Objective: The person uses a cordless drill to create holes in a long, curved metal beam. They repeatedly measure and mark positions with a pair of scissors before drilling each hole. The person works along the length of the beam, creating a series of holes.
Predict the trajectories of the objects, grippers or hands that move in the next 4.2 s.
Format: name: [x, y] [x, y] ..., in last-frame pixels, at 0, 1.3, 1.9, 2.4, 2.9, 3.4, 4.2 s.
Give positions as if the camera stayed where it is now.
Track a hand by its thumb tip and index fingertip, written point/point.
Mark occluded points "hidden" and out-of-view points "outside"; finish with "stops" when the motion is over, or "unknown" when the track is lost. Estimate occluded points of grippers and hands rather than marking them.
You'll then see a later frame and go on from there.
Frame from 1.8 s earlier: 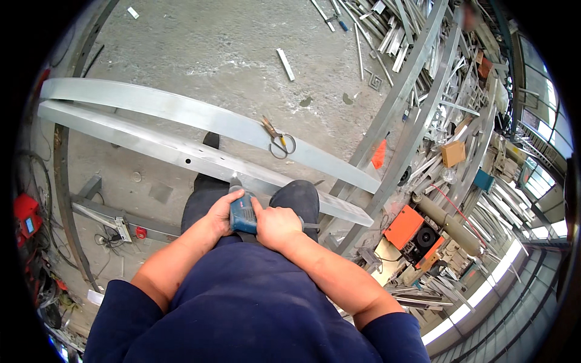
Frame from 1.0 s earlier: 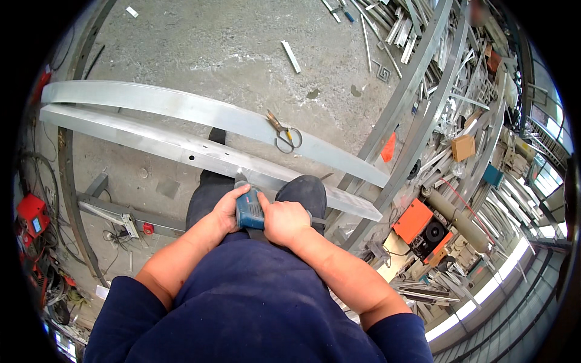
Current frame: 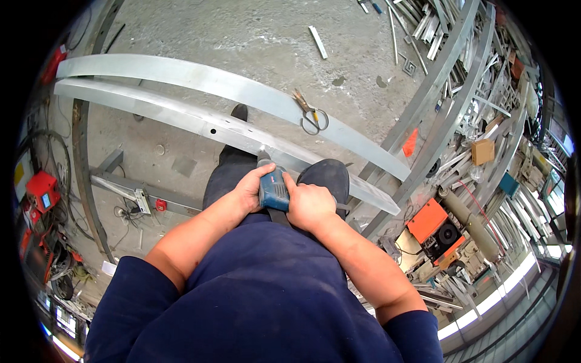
left hand: [273, 163]/[280, 172] [270, 167]/[280, 175] [272, 159]/[281, 169] [271, 161]/[279, 169] [274, 164]/[282, 172] [281, 166]/[287, 174] [289, 179]/[289, 168]
right hand: [294, 209]/[288, 175] [293, 208]/[286, 178] [294, 204]/[287, 172] [294, 206]/[287, 173] [292, 210]/[288, 175] [292, 215]/[293, 178] [289, 226]/[311, 189]

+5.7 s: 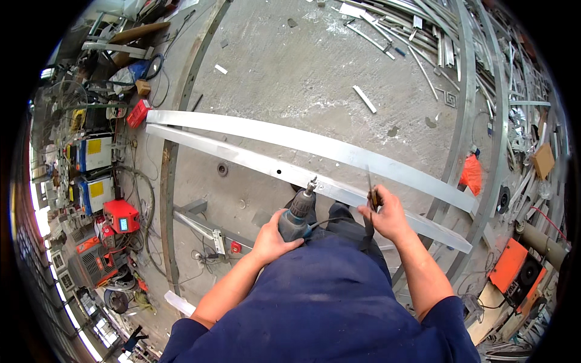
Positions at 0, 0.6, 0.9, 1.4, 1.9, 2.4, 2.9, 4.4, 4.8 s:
blue and gray power drill: [296, 220] [297, 224] [298, 226] [300, 226] [299, 227] [301, 228] stops
large metal scissors with yellow accents: [372, 196] [344, 208] [341, 210] [347, 223] [346, 217] [355, 225] [350, 219] [358, 222] [353, 223]
left hand: [302, 241]/[287, 209] [302, 245]/[287, 213] [304, 247]/[288, 215] [304, 246]/[289, 215] [304, 248]/[290, 217] [305, 249]/[291, 217] [307, 249]/[292, 216] [309, 252]/[297, 219] [309, 252]/[297, 219]
right hand: [355, 210]/[371, 198] [333, 227]/[361, 207] [333, 229]/[359, 206] [332, 229]/[353, 225] [336, 232]/[361, 216] [342, 231]/[365, 230] [337, 234]/[366, 220] [346, 237]/[367, 224] [343, 234]/[372, 225]

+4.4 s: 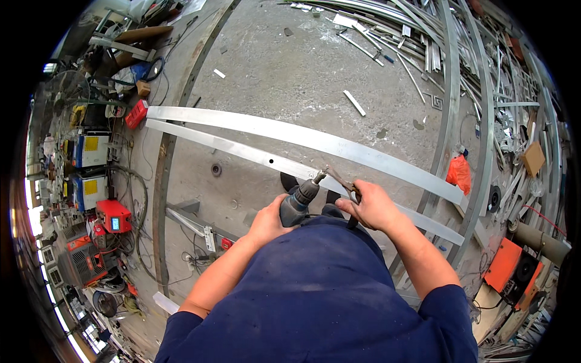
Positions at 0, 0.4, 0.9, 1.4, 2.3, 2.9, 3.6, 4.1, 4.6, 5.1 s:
blue and gray power drill: [295, 206] [295, 206] [299, 204] [301, 204] [305, 203] [298, 212] [291, 195] [302, 204] [306, 208] [295, 213]
large metal scissors with yellow accents: [346, 186] [341, 185] [348, 189] [348, 182] [359, 188] [352, 187] [377, 178] [355, 185] [365, 195] [357, 193]
left hand: [299, 227]/[288, 194] [300, 227]/[288, 194] [301, 226]/[290, 193] [304, 225]/[291, 193] [306, 224]/[294, 192] [301, 231]/[300, 197] [291, 216]/[287, 183] [299, 223]/[290, 191] [302, 225]/[295, 196] [293, 229]/[300, 194]
right hand: [336, 205]/[356, 195] [333, 202]/[361, 196] [339, 198]/[354, 214] [337, 202]/[368, 193] [344, 197]/[368, 205] [352, 205]/[362, 184] [362, 195]/[377, 187] [343, 205]/[370, 195] [353, 206]/[368, 219] [354, 194]/[364, 175]

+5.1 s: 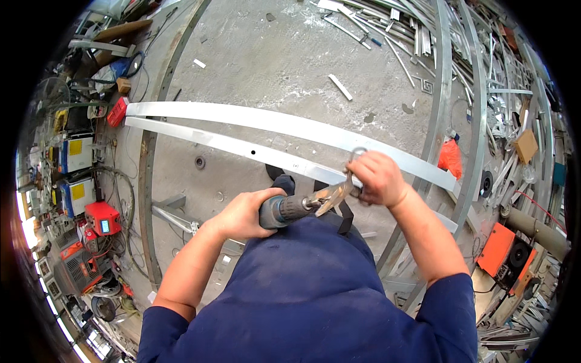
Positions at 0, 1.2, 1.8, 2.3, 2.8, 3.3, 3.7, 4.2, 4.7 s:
blue and gray power drill: [277, 211] [271, 206] [279, 204] [287, 205] [253, 206] [248, 214] [258, 195] [274, 184] [274, 174]
large metal scissors with yellow accents: [342, 191] [329, 181] [333, 179] [351, 195] [372, 161] [370, 146] stops
left hand: [276, 228]/[282, 190] [272, 231]/[272, 192] [281, 227]/[269, 191] [284, 225]/[273, 191] [265, 215]/[251, 198] [259, 218]/[245, 207] [254, 181]/[254, 178] [272, 164]/[282, 168] [271, 152]/[288, 163]
right hand: [340, 189]/[350, 167] [319, 200]/[344, 190] [321, 203]/[354, 189] [335, 209]/[360, 211] [364, 169]/[380, 173] [366, 153]/[374, 152] [339, 215]/[338, 213] [331, 247]/[332, 247] [334, 282]/[331, 279]

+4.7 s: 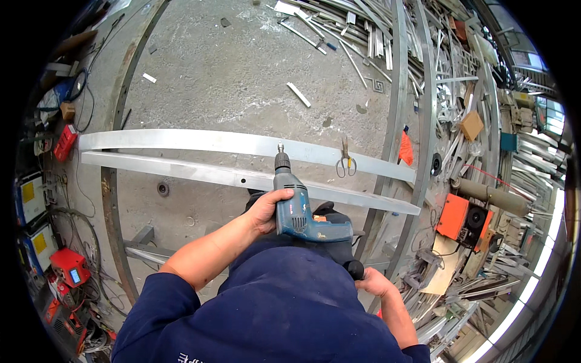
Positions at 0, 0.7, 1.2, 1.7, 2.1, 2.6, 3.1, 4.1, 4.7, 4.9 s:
blue and gray power drill: [293, 208] [288, 207] [300, 203] [317, 205] [316, 214] [314, 213] [314, 212] [308, 208] [305, 206] [304, 204]
left hand: [291, 190]/[301, 194] [284, 191]/[297, 195] [295, 185]/[306, 191] [312, 189]/[322, 194] [312, 199]/[320, 203] [310, 200]/[318, 204] [309, 198]/[318, 203] [303, 191]/[311, 196] [299, 190]/[309, 194] [299, 189]/[309, 193]

